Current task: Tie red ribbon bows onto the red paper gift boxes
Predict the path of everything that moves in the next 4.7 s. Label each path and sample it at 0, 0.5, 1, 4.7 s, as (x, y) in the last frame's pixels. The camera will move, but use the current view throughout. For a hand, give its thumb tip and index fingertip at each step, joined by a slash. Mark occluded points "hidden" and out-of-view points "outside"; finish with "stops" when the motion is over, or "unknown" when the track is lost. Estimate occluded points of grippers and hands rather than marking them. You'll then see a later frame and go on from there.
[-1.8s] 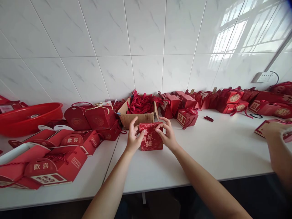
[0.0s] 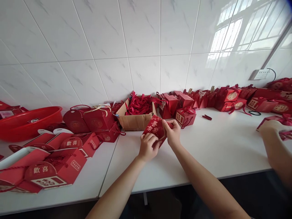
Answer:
red triangular gift box with gold strap: (155, 130) (157, 137) (155, 134) (159, 162)
left hand: (160, 141)/(158, 143) (134, 121)/(133, 124) (155, 117)/(155, 118) (157, 134)/(156, 134)
right hand: (164, 120)/(166, 125) (158, 124)/(162, 126) (154, 129)/(157, 130) (157, 128)/(156, 133)

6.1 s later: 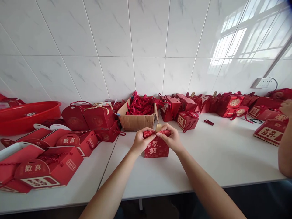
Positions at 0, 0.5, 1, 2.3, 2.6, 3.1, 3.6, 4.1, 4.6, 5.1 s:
red triangular gift box with gold strap: (156, 145) (156, 145) (156, 145) (215, 129) (204, 115) (200, 113) (196, 112) stops
left hand: (157, 135)/(154, 133) (157, 135)/(157, 131) (156, 135)/(154, 132) (159, 140)/(158, 133) (157, 139)/(153, 127) (158, 140)/(155, 128) (158, 141)/(156, 129) (158, 142)/(158, 135) (156, 145)/(157, 140) (159, 160)/(157, 149)
right hand: (157, 133)/(162, 134) (157, 132)/(161, 134) (157, 132)/(161, 134) (213, 131)/(226, 130) (198, 119)/(208, 118) unknown

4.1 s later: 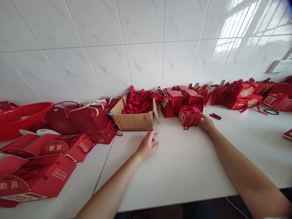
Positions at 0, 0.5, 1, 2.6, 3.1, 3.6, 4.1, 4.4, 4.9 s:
red gift box with gold rope handle: (90, 119) (90, 119) (90, 119) (90, 119) (87, 121) (124, 152) (155, 151) stops
left hand: (157, 143)/(158, 134) (156, 146)/(157, 140) (159, 165)/(157, 150) (102, 126)/(67, 125) (101, 128)/(70, 127) (131, 161)/(111, 151) (139, 166)/(139, 150) (143, 144)/(142, 137) (142, 139)/(140, 135)
right hand: (198, 118)/(197, 113) (205, 129)/(204, 122) (199, 138)/(202, 132) (126, 158)/(132, 142) (125, 158)/(131, 141) (140, 145)/(145, 134) (166, 132)/(168, 129) (175, 110)/(175, 107) (139, 114)/(138, 100)

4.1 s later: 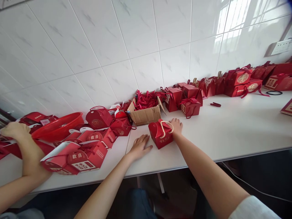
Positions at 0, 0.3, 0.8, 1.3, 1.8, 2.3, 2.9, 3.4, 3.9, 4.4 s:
bunch of red ribbons: hidden hidden hidden hidden (153, 87) (179, 37) (180, 106) (182, 107) (182, 107) (180, 102)
left hand: (151, 146)/(150, 136) (153, 132)/(152, 127) (152, 129)/(150, 127) stops
right hand: (171, 121)/(172, 120) (175, 102)/(175, 100) (147, 110)/(145, 99) unknown

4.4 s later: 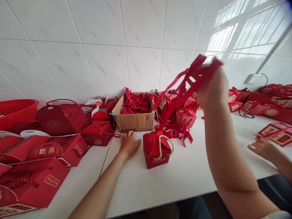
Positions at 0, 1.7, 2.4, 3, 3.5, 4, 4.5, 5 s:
bunch of red ribbons: (178, 113) (176, 133) stops
single red satin ribbon: hidden (242, 79) (225, 84) (246, 83) (207, 156) (210, 167) stops
left hand: (140, 139)/(138, 134) (142, 141)/(139, 134) (143, 140)/(139, 134) (143, 142)/(140, 134) (142, 183)/(142, 166) outside outside (157, 196)/(157, 193)
right hand: (210, 59)/(200, 70) (287, 67)/(230, 70) (244, 74)/(208, 74) (220, 76)/(212, 77) (208, 158)/(202, 159) (206, 167)/(201, 169) (206, 167)/(201, 170) (208, 166)/(201, 168)

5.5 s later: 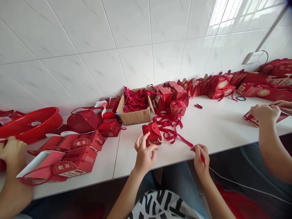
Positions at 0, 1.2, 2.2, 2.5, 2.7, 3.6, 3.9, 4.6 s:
red gift box with gold rope handle: (152, 134) (152, 134) (159, 148) (160, 148) (161, 148) (158, 152) (157, 151) (156, 151)
single red satin ribbon: (192, 146) (170, 157) (171, 140) (172, 140) (170, 140) (164, 151) (163, 149) (164, 133)
left hand: (152, 150)/(157, 149) (161, 155)/(161, 160) (156, 145)/(154, 133) (156, 144)/(159, 138) (157, 143)/(161, 141) (153, 136)/(155, 140) (152, 134)/(153, 134) (145, 139)/(145, 142)
right hand: (197, 145)/(192, 150) (169, 156)/(171, 165) (170, 140)/(174, 149) (168, 142)/(172, 150) (166, 142)/(170, 149) (158, 143)/(154, 139) (158, 139)/(157, 141) (162, 125)/(164, 133)

